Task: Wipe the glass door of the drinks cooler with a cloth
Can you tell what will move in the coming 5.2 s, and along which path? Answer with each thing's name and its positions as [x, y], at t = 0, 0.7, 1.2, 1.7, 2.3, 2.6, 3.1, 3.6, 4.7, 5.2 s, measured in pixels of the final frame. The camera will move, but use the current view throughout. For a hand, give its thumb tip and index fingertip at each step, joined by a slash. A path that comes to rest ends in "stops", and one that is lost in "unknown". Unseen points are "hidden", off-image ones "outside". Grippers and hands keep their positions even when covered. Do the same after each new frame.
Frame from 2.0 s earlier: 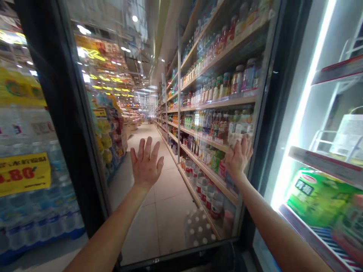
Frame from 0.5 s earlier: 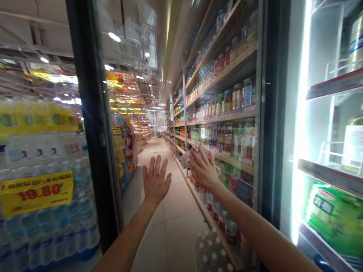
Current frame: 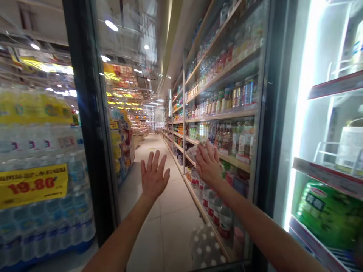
white patterned cloth: [199, 153] [227, 140] [220, 146] [210, 149] [213, 141] [228, 135] [240, 132] [244, 129] [209, 154] [138, 139]
left hand: [167, 169]/[166, 155] [169, 169]/[167, 155] [168, 163]/[165, 148] [166, 155]/[162, 140] [166, 155]/[162, 141] [166, 155]/[162, 141] [165, 156]/[162, 142] [167, 157]/[162, 143] [212, 167]/[211, 153] [149, 149]/[140, 132]
right hand: [198, 162]/[194, 153] [222, 152]/[220, 142] [217, 157]/[215, 147] [207, 162]/[204, 153] [209, 153]/[207, 142] [218, 145]/[223, 132] [228, 139]/[235, 127] [235, 136]/[242, 125] [211, 165]/[211, 150] [213, 156]/[215, 143]

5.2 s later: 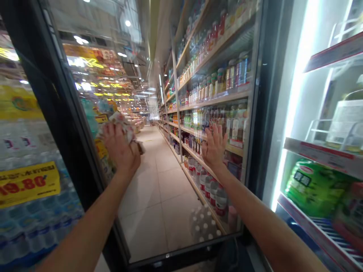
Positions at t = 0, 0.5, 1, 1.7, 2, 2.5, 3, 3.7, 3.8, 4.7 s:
white patterned cloth: [118, 129] [108, 139] [131, 138] [121, 132] [165, 146] [174, 146] [177, 141] [171, 139] [140, 127] [158, 133]
left hand: [133, 139]/[119, 122] [125, 144]/[111, 129] [144, 146]/[139, 132] [134, 139]/[123, 126] [168, 153]/[171, 141] [176, 154]/[181, 142] [181, 150]/[186, 138] [175, 148]/[179, 135] [152, 137]/[147, 122] [166, 144]/[165, 130]

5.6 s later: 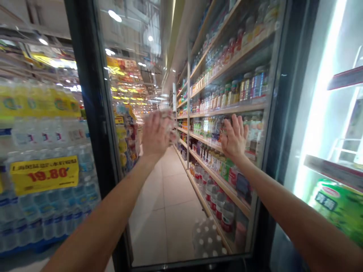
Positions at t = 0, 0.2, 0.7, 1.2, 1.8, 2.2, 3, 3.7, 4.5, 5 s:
white patterned cloth: [163, 124] [146, 116] [129, 114] [174, 122] [174, 123] [247, 107] [202, 98] [220, 98] [258, 126] [240, 123]
left hand: [169, 132]/[168, 119] [156, 124]/[151, 110] [143, 120]/[135, 105] [181, 132]/[174, 112] [160, 134]/[152, 115] [161, 133]/[152, 116] [161, 134]/[151, 117] [161, 134]/[152, 117] [165, 153]/[157, 137] [166, 159]/[158, 144]
right hand: [222, 135]/[225, 121] [222, 135]/[224, 121] [222, 135]/[223, 122] [224, 135]/[225, 122] [171, 131]/[168, 117] [238, 116]/[246, 102] [195, 107]/[194, 94] [213, 109]/[214, 94] [250, 136]/[258, 122] [230, 134]/[235, 119]

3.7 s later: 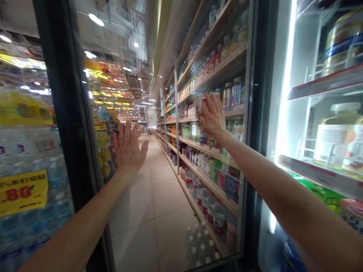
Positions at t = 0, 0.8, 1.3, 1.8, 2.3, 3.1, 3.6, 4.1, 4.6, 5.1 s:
white patterned cloth: [204, 106] [239, 130] [223, 128] [192, 130] [190, 141] [198, 131] [185, 134] [152, 125] [112, 121] [154, 124]
left hand: [147, 142]/[137, 125] [152, 161]/[143, 145] [153, 167]/[144, 152] [150, 169]/[145, 154] [150, 169]/[145, 154] [149, 169]/[143, 154] [148, 170]/[145, 155] [119, 175]/[111, 159] [99, 180]/[90, 163] [131, 157]/[125, 143]
right hand: [198, 116]/[198, 102] [233, 140]/[239, 127] [215, 139]/[219, 124] [190, 142]/[187, 129] [189, 143]/[188, 132] [198, 141]/[190, 132] [187, 147]/[180, 139] [154, 141]/[145, 130] [114, 139]/[105, 129] [155, 139]/[145, 129]

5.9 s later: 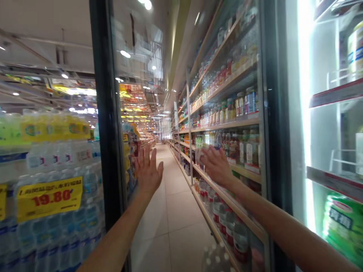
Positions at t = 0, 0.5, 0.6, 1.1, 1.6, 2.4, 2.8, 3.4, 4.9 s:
white patterned cloth: [204, 155] [241, 142] [250, 141] [255, 152] [211, 155] [194, 170] [196, 165] [160, 167] [171, 159]
left hand: [161, 161]/[155, 148] [162, 164]/[156, 150] [164, 169]/[159, 155] [176, 185]/[174, 172] [176, 186]/[174, 173] [174, 188]/[174, 176] [208, 177]/[204, 161] [167, 170]/[165, 160] [176, 167]/[175, 154]
right hand: [206, 166]/[199, 159] [238, 155]/[235, 145] [246, 153]/[245, 141] [247, 163]/[248, 151] [212, 167]/[206, 158] [198, 183]/[189, 177] [206, 180]/[203, 165] [219, 161]/[222, 147] [219, 161]/[222, 148]

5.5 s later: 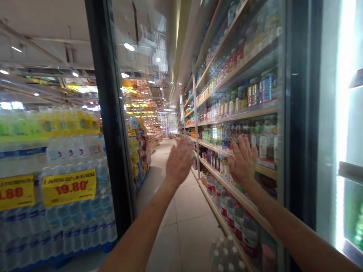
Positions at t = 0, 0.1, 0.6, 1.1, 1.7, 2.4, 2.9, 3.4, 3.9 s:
white patterned cloth: [186, 148] [156, 143] [185, 160] [186, 176] [168, 176] [154, 153] [168, 146] [191, 145] [203, 151]
left hand: [190, 158]/[192, 144] [165, 146]/[158, 132] [188, 168]/[190, 155] [189, 182]/[191, 170] [171, 181]/[170, 169] [163, 157]/[156, 145] [178, 153]/[174, 139] [198, 154]/[196, 140] [207, 158]/[210, 144]
right hand: [229, 156]/[231, 141] [229, 156]/[231, 141] [229, 156]/[232, 141] [229, 155]/[231, 141] [230, 157]/[232, 142] [228, 165]/[233, 150] stops

